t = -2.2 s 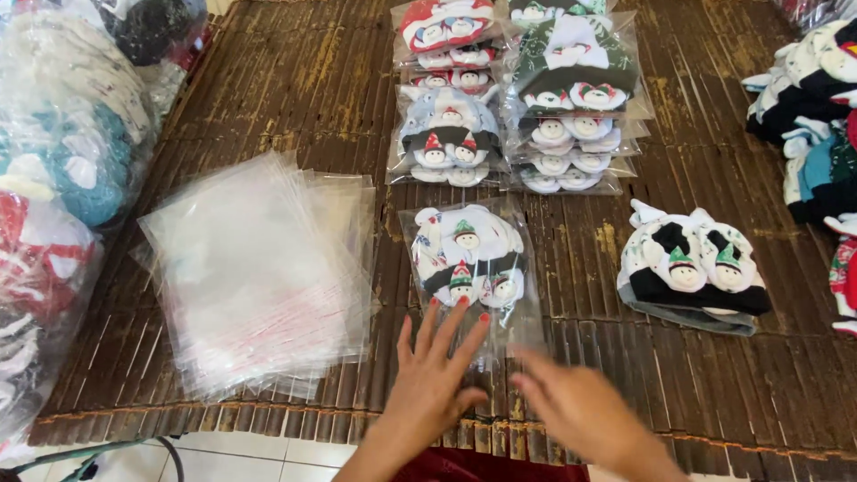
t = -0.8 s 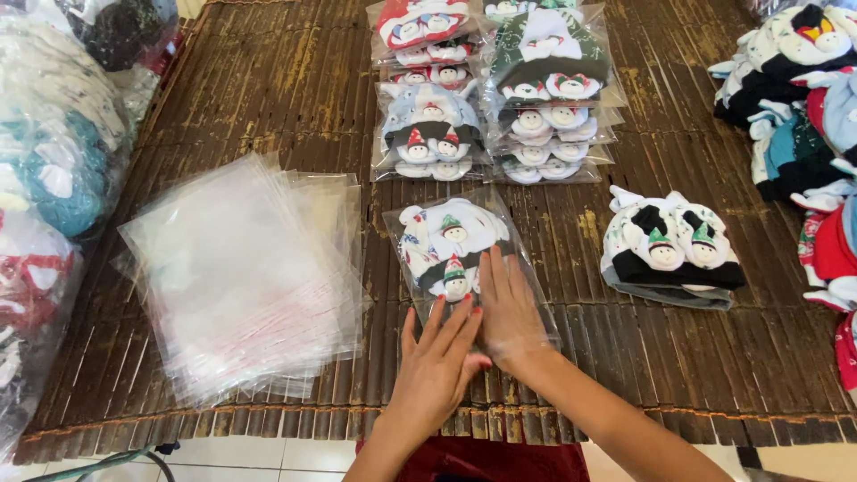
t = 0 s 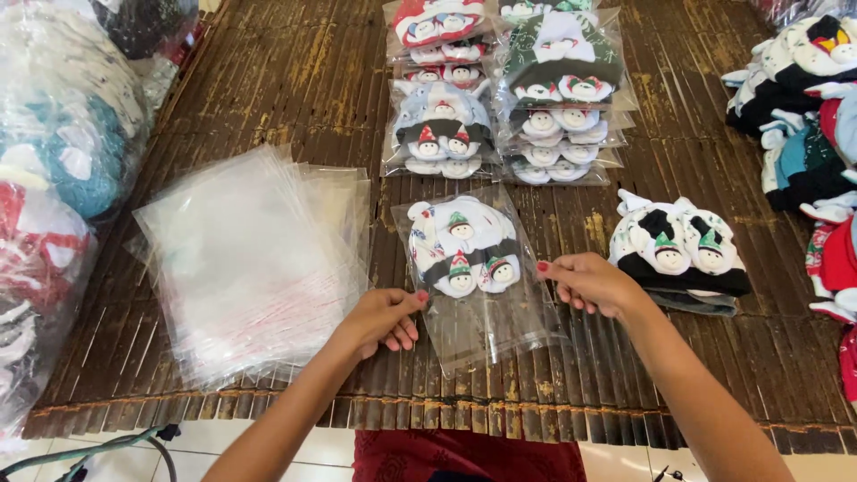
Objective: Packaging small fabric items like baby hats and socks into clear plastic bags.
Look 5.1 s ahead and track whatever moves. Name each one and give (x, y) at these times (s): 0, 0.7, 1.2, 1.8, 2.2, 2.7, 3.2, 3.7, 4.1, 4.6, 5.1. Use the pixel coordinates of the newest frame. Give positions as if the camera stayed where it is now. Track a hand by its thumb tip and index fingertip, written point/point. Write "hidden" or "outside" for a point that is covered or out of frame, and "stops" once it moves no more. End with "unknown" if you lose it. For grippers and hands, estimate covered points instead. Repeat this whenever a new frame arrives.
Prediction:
clear bag with white printed baby hat and booties: (471, 265) (472, 242) (472, 264) (436, 194) (421, 99) (436, 99) (438, 91) stops
white baby hat with pointed ears and black brim: (679, 250) (679, 250) (679, 250) (679, 250) (679, 250) (679, 250) (676, 248) (530, 271) (502, 271) (495, 275) (495, 277)
white baby bootie with green-hatted snowman: (664, 246) (664, 246) (664, 246) (664, 246) (664, 246) (664, 246) (655, 246) (563, 265) (483, 281) (481, 292) (480, 295)
white baby bootie with green-hatted snowman: (708, 245) (708, 245) (708, 245) (708, 245) (708, 245) (708, 236) (708, 228) (557, 264) (531, 254) (519, 270) (524, 275)
left hand: (422, 293)/(420, 307) (400, 284)/(403, 282) (415, 296)/(399, 270) (392, 233)/(378, 202) (371, 138)/(367, 111) (389, 128)/(364, 99) (404, 172)/(362, 124) (399, 154)/(382, 138) (426, 178)/(413, 153) (476, 306)/(469, 252) (471, 286)/(462, 268)
right hand: (543, 266)/(543, 281) (559, 260)/(554, 266) (552, 284)/(554, 270) (504, 228)/(487, 202) (461, 177)/(448, 159) (679, 254)/(665, 224) (653, 245)/(659, 268) (486, 302)/(478, 282) (493, 292)/(471, 272) (528, 276)/(528, 268) (529, 276)/(525, 253)

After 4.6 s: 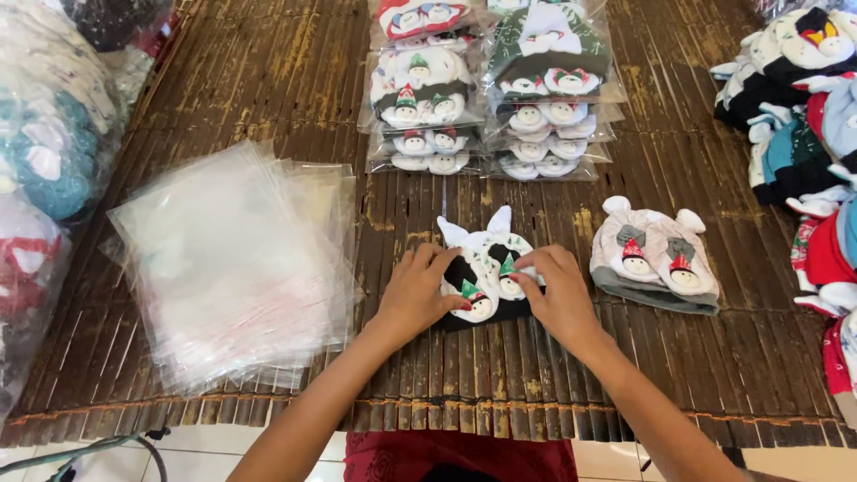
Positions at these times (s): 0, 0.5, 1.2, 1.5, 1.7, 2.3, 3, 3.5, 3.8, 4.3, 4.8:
white baby bootie with green-hatted snowman: (469, 292) (468, 295) (470, 280) (527, 255) (535, 260) (485, 313) (478, 316) (476, 317) (473, 321) (479, 319) (491, 324)
white baby bootie with green-hatted snowman: (506, 272) (511, 278) (566, 255) stops
left hand: (464, 306)/(458, 251) (459, 285)/(450, 267) (458, 257)/(441, 226) (479, 310)/(478, 293) (466, 316)/(469, 295) (472, 283)/(473, 282) (464, 315)/(470, 285) (463, 317)/(470, 288) (460, 316)/(468, 301) (450, 322)/(451, 317) (495, 313)/(498, 300)
right hand: (516, 276)/(516, 267) (518, 276)/(513, 252) (475, 317)/(464, 290) (547, 251)/(539, 248) (552, 252)/(550, 252) (487, 325)/(491, 317) (505, 326)/(493, 316) (487, 310)/(485, 299) (486, 319)/(486, 319) (491, 299)/(482, 292) (579, 297)/(556, 254)

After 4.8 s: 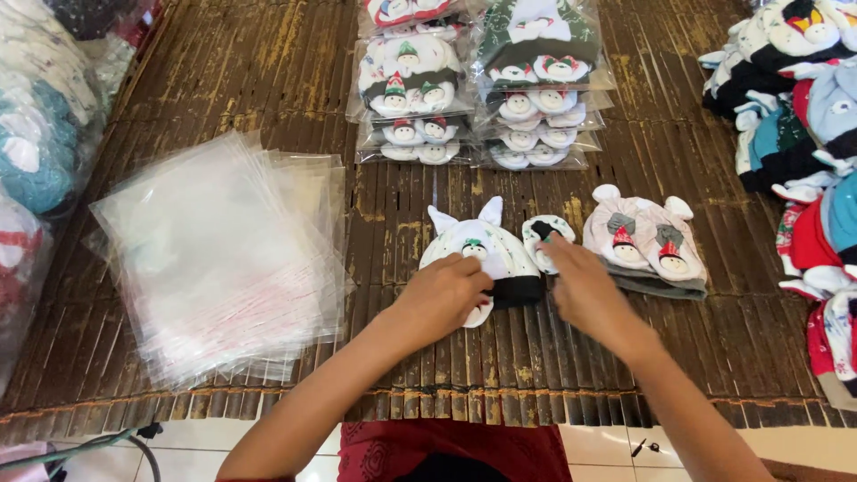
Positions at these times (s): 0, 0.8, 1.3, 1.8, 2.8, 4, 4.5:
white baby bootie with green-hatted snowman: (546, 241) (506, 285) (510, 284) (514, 296) (509, 290) (512, 296) (511, 297)
left hand: (481, 302)/(484, 290) (494, 266)/(495, 262) (493, 284)/(501, 271) (502, 290)/(506, 272) (456, 301)/(465, 280) (446, 314)/(455, 307) (465, 289)/(461, 286)
right hand: (564, 284)/(541, 242) (506, 313)/(485, 300) (532, 337)/(504, 295) (518, 300)/(531, 289) (519, 287)/(515, 283) (524, 269)/(525, 264) (517, 280)/(521, 275)

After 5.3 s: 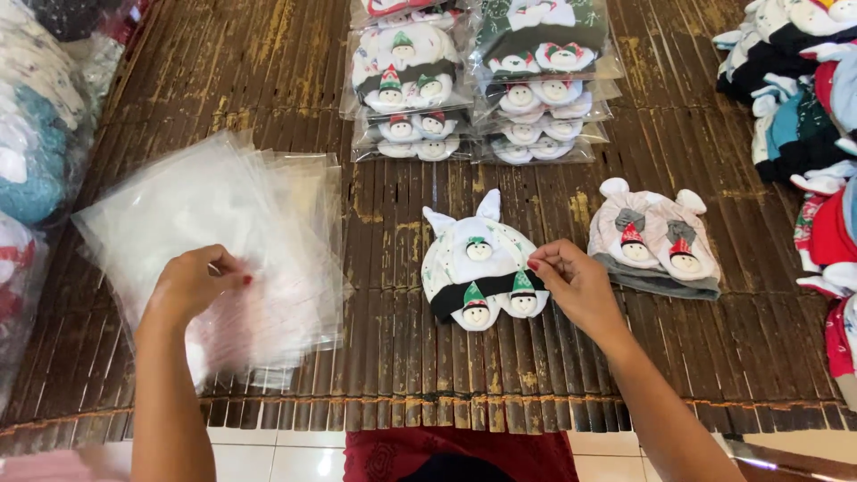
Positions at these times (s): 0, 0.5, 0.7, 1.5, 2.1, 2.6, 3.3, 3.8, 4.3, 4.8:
white baby hat with pointed ears and black brim: (482, 260) (481, 260) (481, 260) (483, 258) (513, 283) (475, 300) (468, 301) (461, 290) stops
white baby bootie with green-hatted snowman: (474, 311) (474, 311) (474, 311) (474, 311) (523, 334) (490, 356) (477, 353) (473, 347) (471, 345) (479, 343)
white baby bootie with green-hatted snowman: (522, 299) (522, 299) (522, 299) (523, 301) (564, 317) (530, 328) hidden hidden (517, 301) (513, 311)
clear plastic bag: (198, 252) (365, 207) (396, 229) (412, 224) (405, 223) (405, 231) (397, 233) (404, 236) (409, 237) (413, 240)
left hand: (242, 285)/(238, 279) (435, 256)/(421, 258) (473, 262)/(460, 263) (452, 269)/(443, 271) (428, 262)/(440, 255) (455, 273)/(460, 257) (451, 249)/(462, 248) (486, 280)/(492, 251) (478, 277)/(480, 250) (468, 285)/(474, 244)
right hand: (535, 268)/(532, 260) (493, 276)/(486, 258) (490, 273)/(485, 275) (515, 261)/(537, 260) (542, 279)/(529, 242) (508, 292)/(498, 254) (447, 309)/(438, 269) (440, 317)/(443, 293) (447, 328)/(447, 313) (525, 287)/(532, 270)

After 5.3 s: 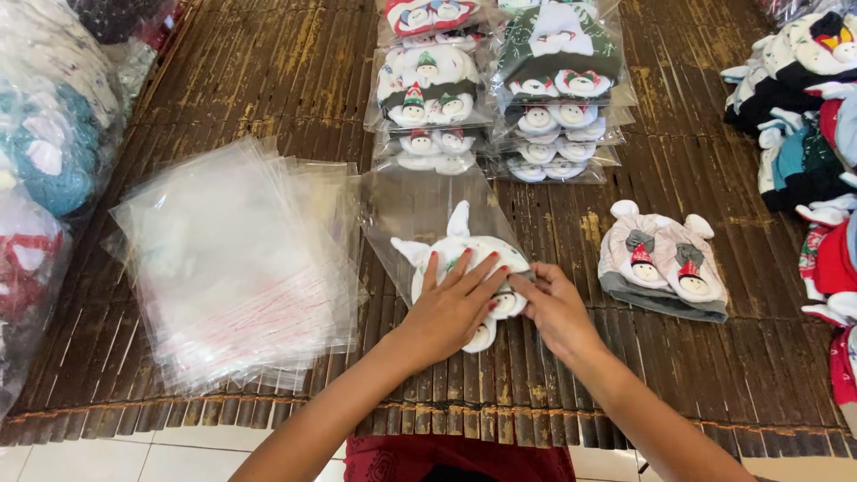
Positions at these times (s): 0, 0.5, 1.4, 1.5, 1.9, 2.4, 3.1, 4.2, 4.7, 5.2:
white baby hat with pointed ears and black brim: (466, 278) (454, 261) (473, 284) (473, 274) (476, 271) (478, 271) (475, 267) (472, 235) stops
white baby bootie with green-hatted snowman: (478, 335) (459, 312) (458, 341) (460, 328) (468, 324) (462, 324) (462, 319) hidden (460, 269) (461, 272)
white baby bootie with green-hatted snowman: (508, 304) (495, 294) (504, 330) (503, 318) (507, 312) (511, 312) (512, 305) hidden (500, 261) (501, 264)
clear plastic bag: (442, 244) (435, 243) (470, 257) (473, 253) (473, 254) (475, 257) (473, 255) (480, 261) stops
left hand: (489, 301)/(504, 268) (431, 317)/(452, 281) (434, 336)/(435, 307) (428, 323)/(431, 302) (457, 321)/(454, 283) (450, 309)/(453, 272) (447, 313)/(453, 271) (473, 324)/(500, 294) (471, 357)/(476, 299) (421, 289)/(417, 290)
right hand: (514, 275)/(523, 267) (520, 297)/(500, 249) (534, 336)/(531, 309) (535, 324)/(544, 310) (520, 367)/(510, 350) (467, 357)/(470, 315) (475, 348)/(482, 302) (449, 276)/(450, 241) (486, 397)/(468, 361) (547, 269)/(543, 281)

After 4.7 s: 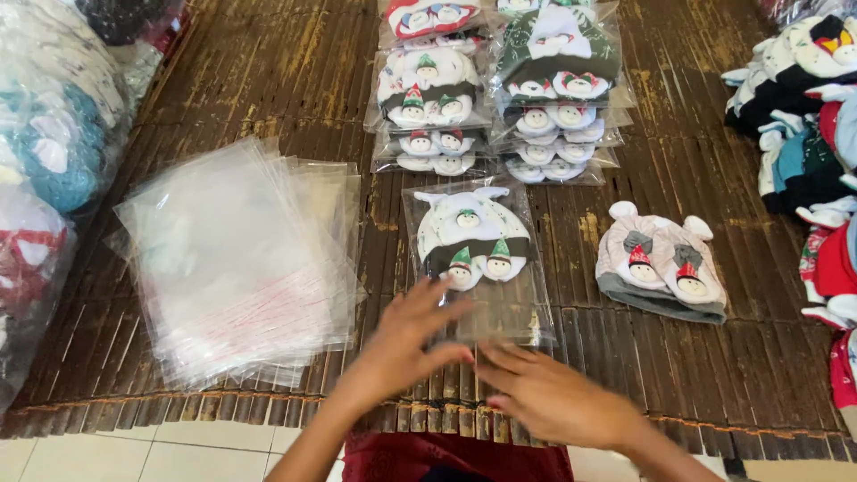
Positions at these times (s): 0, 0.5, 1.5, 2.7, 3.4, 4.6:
white baby hat with pointed ears and black brim: (471, 233) (473, 235) (471, 242) (434, 105) (426, 70) (438, 57)
white baby bootie with green-hatted snowman: (461, 270) (463, 274) (454, 280) (409, 166) (404, 105) (413, 84)
white baby bootie with green-hatted snowman: (501, 262) (503, 266) (497, 278) (458, 161) (441, 104) (453, 84)
clear plastic bag: (475, 262) (479, 265) (473, 254) (436, 122) (426, 83) (436, 66)
pink baby hat with round ears and matching booties: (659, 264) (659, 264) (659, 264) (659, 264) (659, 264) (496, 284)
left hand: (471, 358)/(476, 300) (423, 291)/(420, 292) (407, 306)/(408, 301) (391, 148)/(374, 124) (383, 98)/(381, 71) (454, 259)/(457, 235)
right hand: (486, 398)/(469, 362) (549, 272)/(545, 284) (551, 302)/(547, 298) (502, 188)/(494, 134) (581, 292)/(566, 275) (469, 320)/(455, 294)

